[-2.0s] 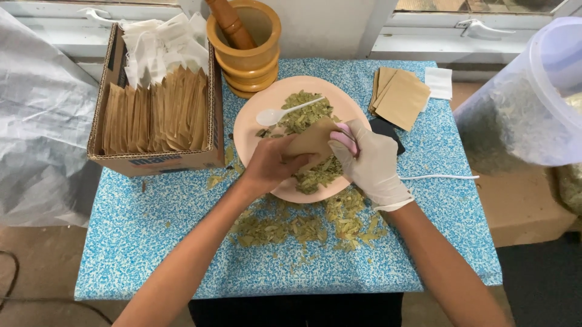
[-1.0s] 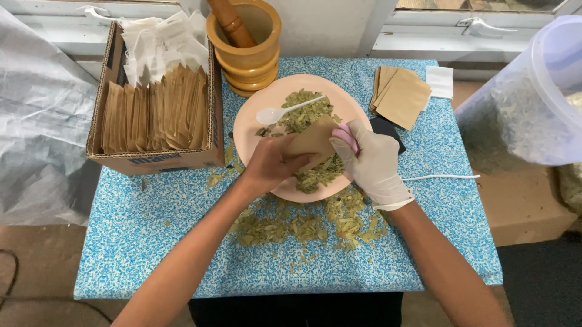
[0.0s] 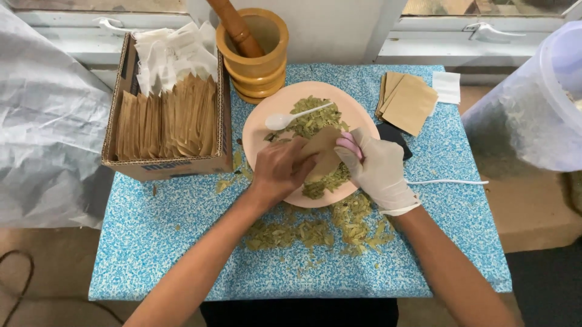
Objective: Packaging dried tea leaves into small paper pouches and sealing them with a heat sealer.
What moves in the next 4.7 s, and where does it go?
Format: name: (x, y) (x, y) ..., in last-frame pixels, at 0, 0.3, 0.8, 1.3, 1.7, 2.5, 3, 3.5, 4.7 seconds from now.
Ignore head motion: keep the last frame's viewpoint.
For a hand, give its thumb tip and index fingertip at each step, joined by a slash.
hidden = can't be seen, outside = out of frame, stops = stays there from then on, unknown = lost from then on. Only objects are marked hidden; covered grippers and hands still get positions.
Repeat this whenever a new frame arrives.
brown paper pouch: (321, 149) (321, 145) (319, 147) (317, 148) (315, 151) (315, 154) (315, 158) stops
pink mini heat sealer: (349, 144) (351, 143) (351, 147) (346, 149) (344, 152) (341, 154) (337, 158) stops
left hand: (318, 154)/(306, 155) (314, 151)/(308, 134) (318, 162)/(313, 129) (317, 154)/(313, 143) (317, 154)/(315, 145) (324, 151)/(303, 165) (325, 158)/(322, 163) stops
right hand: (337, 147)/(352, 150) (340, 145)/(356, 151) (340, 146)/(351, 155) (333, 155)/(344, 149) (329, 158)/(344, 156) (326, 162)/(341, 155) (324, 166)/(335, 155) (322, 169)/(332, 152) (325, 165)/(336, 160)

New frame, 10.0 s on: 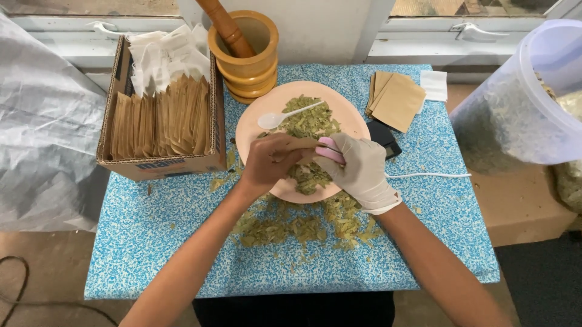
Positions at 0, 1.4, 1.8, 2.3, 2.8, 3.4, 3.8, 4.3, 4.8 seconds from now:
left hand: (304, 147)/(304, 141) (309, 145)/(302, 148) (310, 147)/(306, 147) (306, 140)/(298, 144) (307, 139)/(286, 153) (309, 140)/(283, 155) (307, 139)/(292, 151) (309, 141)/(290, 155) (314, 146)/(299, 156)

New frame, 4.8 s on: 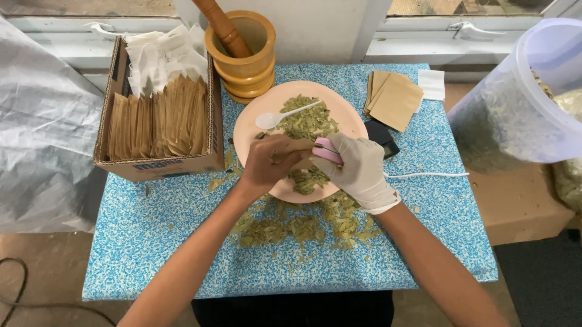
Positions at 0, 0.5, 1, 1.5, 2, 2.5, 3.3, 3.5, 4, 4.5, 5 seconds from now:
left hand: (311, 145)/(296, 155) (311, 147)/(301, 153) (311, 146)/(307, 143) (307, 145)/(311, 137) (307, 147)/(311, 143) (309, 151)/(310, 144) (303, 145)/(310, 137) (303, 148)/(311, 142) stops

